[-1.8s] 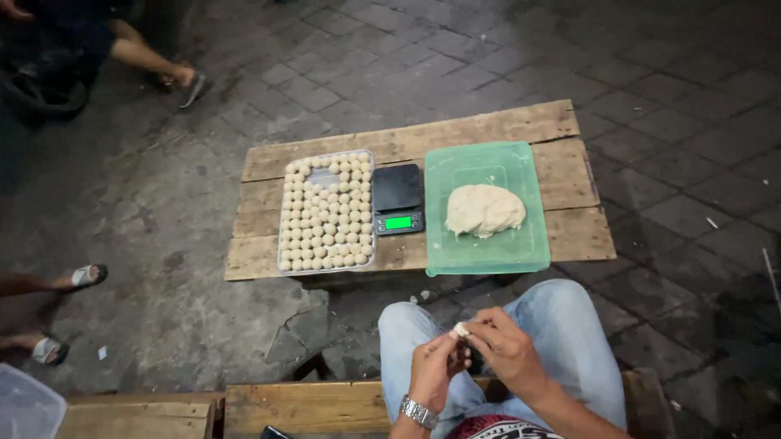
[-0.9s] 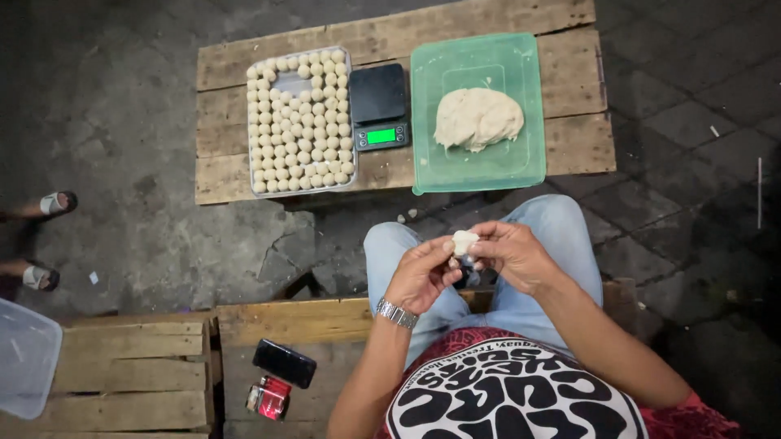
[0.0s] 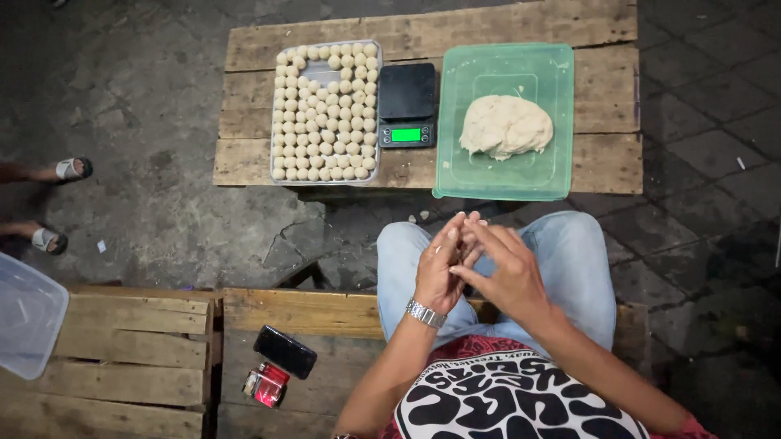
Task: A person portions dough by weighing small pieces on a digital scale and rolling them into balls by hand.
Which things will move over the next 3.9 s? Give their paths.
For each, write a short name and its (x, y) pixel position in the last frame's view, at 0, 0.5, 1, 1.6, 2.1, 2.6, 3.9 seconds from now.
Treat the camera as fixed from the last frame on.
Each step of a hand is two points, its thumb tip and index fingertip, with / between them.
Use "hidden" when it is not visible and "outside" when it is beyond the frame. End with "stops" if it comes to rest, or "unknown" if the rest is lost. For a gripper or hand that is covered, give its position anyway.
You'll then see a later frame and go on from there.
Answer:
small dough ball: hidden hidden hidden (443, 270) hidden hidden (445, 244)
left hand: (457, 230)/(465, 214) (450, 240)/(472, 232) (444, 228)/(455, 210) (445, 242)/(456, 225) (446, 242)/(463, 221) (401, 235)/(435, 205) (434, 239)/(451, 225)
right hand: (453, 269)/(465, 221) (435, 246)/(420, 204) (418, 292)/(389, 245) (473, 241)/(475, 225) (427, 264)/(411, 234) (413, 325)/(393, 273) (440, 258)/(442, 234)

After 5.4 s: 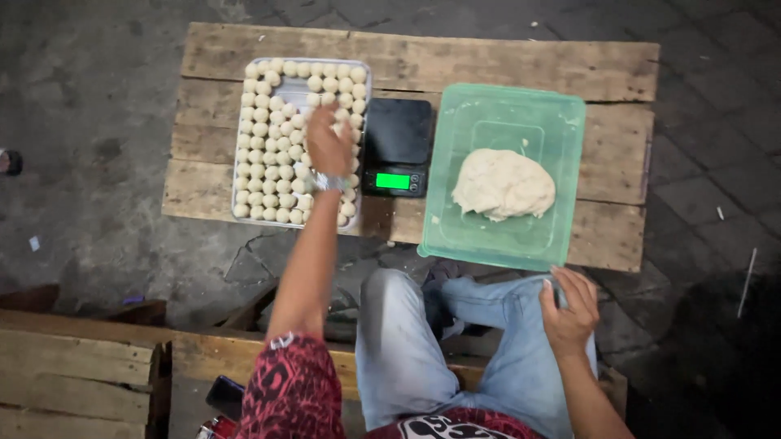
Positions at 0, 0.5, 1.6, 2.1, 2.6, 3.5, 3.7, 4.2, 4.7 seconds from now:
small dough ball: hidden hidden hidden (464, 248) (480, 311) (465, 358) (460, 350) (459, 338) (431, 238)
left hand: (346, 119)/(338, 105) (486, 222)/(486, 196) (473, 228)/(477, 227) (469, 259)/(462, 244) (479, 322)/(472, 292) (454, 348)/(457, 335) (454, 349)/(449, 328) (452, 341)/(445, 315) (432, 244)/(425, 233)
right hand: (546, 279)/(553, 272) (525, 235)/(554, 206) (510, 219)/(505, 195) (512, 225)/(506, 195) (483, 323)/(492, 300) (467, 373)/(471, 365) (469, 377)/(463, 366) (470, 341)/(471, 326) (498, 315)/(497, 301)

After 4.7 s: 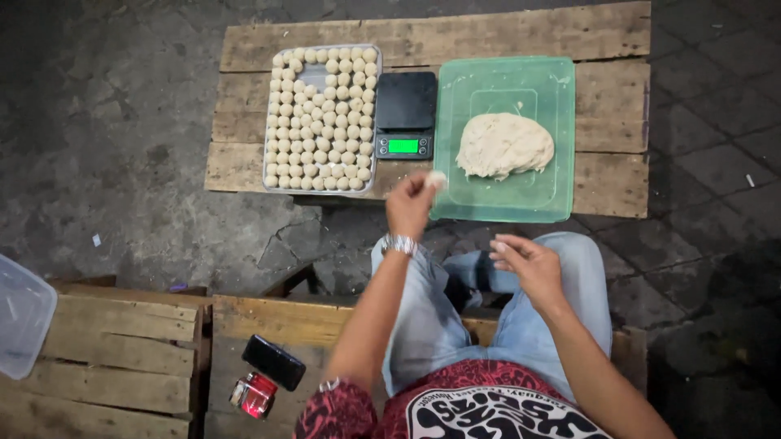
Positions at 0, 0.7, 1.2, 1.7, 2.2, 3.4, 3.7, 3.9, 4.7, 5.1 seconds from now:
small dough ball: (436, 180) (408, 96) (399, 102) (399, 102) (399, 102) (410, 104) (486, 232) (488, 277) hidden hidden
left hand: (437, 186)/(431, 178) (405, 95)/(405, 95) (407, 182)/(403, 184) (406, 245)/(406, 264) (410, 243)/(411, 248) (412, 110)/(401, 105) (486, 240)/(480, 226) (487, 285)/(486, 271) (434, 262)/(470, 238) (432, 292)/(478, 256)
right hand: (500, 245)/(500, 236) (511, 275)/(506, 269) (504, 272)/(502, 268) (546, 246)/(544, 240) (546, 246)/(544, 240) (552, 242)/(550, 235) (507, 253)/(510, 229) (497, 277)/(495, 266) (427, 329)/(411, 283) (425, 342)/(413, 283)

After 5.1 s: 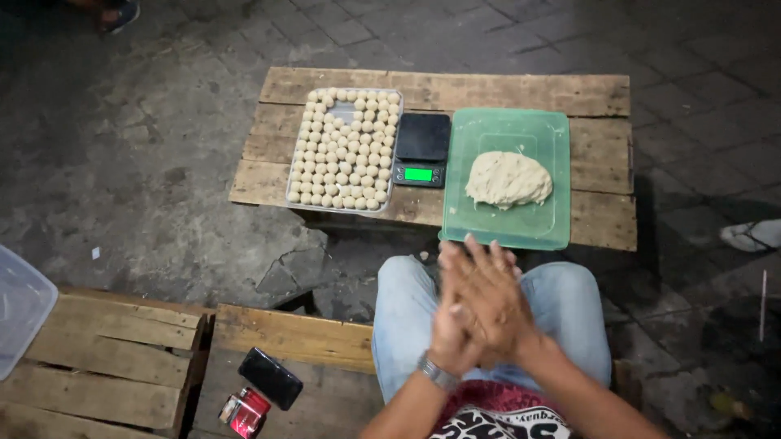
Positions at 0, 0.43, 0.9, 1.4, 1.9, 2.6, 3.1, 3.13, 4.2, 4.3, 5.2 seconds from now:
small dough ball: hidden hidden (456, 275) (473, 271) (479, 280) (397, 214) (344, 146) (343, 144) hidden hidden hidden
left hand: (452, 283)/(494, 255) (453, 263)/(477, 244) (445, 252)/(450, 229) (469, 281)/(467, 242) (488, 298)/(481, 261) (403, 218)/(394, 205) (357, 142)/(347, 135) (355, 138)/(347, 132) (348, 115)/(345, 113) (348, 114)/(346, 102) (487, 198)/(485, 188)
right hand: (453, 310)/(443, 260) (444, 313)/(433, 252) (458, 294)/(470, 261) (484, 277)/(483, 245) (490, 276)/(483, 250) (546, 256)/(547, 245) (551, 258)/(550, 248) (551, 257)/(550, 248) (547, 249)/(545, 244) (548, 250)/(547, 246) (546, 261)/(549, 251)

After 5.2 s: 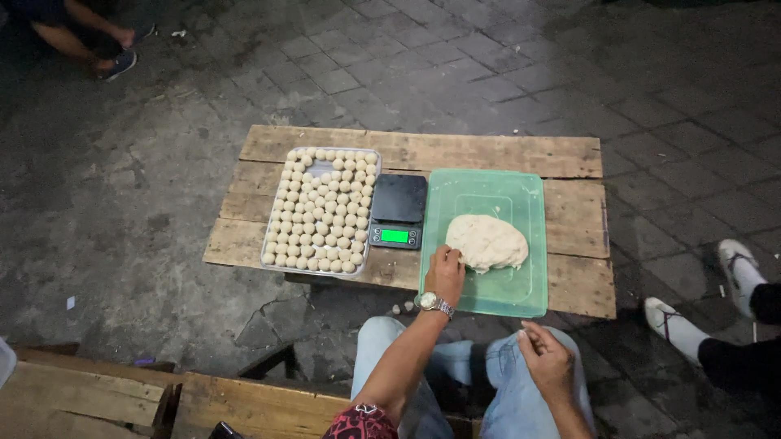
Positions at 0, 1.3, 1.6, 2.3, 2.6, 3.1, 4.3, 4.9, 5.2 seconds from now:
small dough piece: hidden hidden hidden (458, 273) (450, 298) (432, 356) (405, 353) (408, 339) (409, 338)
left hand: (461, 265)/(459, 255) (453, 273)/(456, 265) (452, 263)/(454, 259) (455, 280)/(458, 273) (453, 305)/(451, 292) (432, 359)/(433, 351) (397, 361)/(391, 339) (405, 347)/(395, 327) (408, 349)/(399, 325)
right hand: (521, 336)/(524, 324) (473, 265)/(464, 243) (473, 265)/(463, 242) (472, 265)/(463, 242) (467, 268)/(463, 244) (441, 351)/(435, 339) (414, 341)/(416, 334) (417, 345)/(422, 332) (418, 346)/(420, 336)

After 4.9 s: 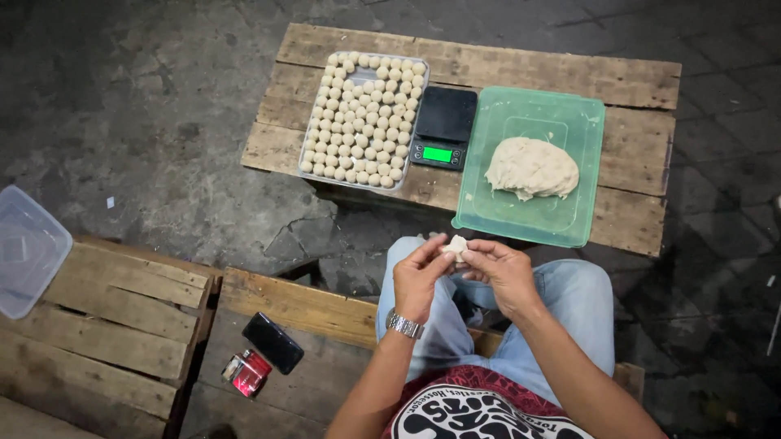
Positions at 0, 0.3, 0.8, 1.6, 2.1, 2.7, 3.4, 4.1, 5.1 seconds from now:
small dough piece: (455, 248) (457, 246) (471, 236) (435, 113) stops
left hand: (451, 255)/(442, 236) (456, 255)/(449, 232) (470, 237)/(455, 217) (435, 125)/(433, 115) (460, 158)/(474, 147) (493, 313)/(468, 323) (444, 259)/(442, 260) (437, 254)/(435, 254) (434, 248)/(429, 248)
right hand: (464, 254)/(468, 244) (464, 256)/(465, 247) (490, 240)/(493, 229) (554, 264)/(556, 256) (559, 261)/(558, 256) (554, 257)/(554, 253) (516, 197)/(532, 186) (532, 181)/(535, 175) (434, 110)/(432, 104)

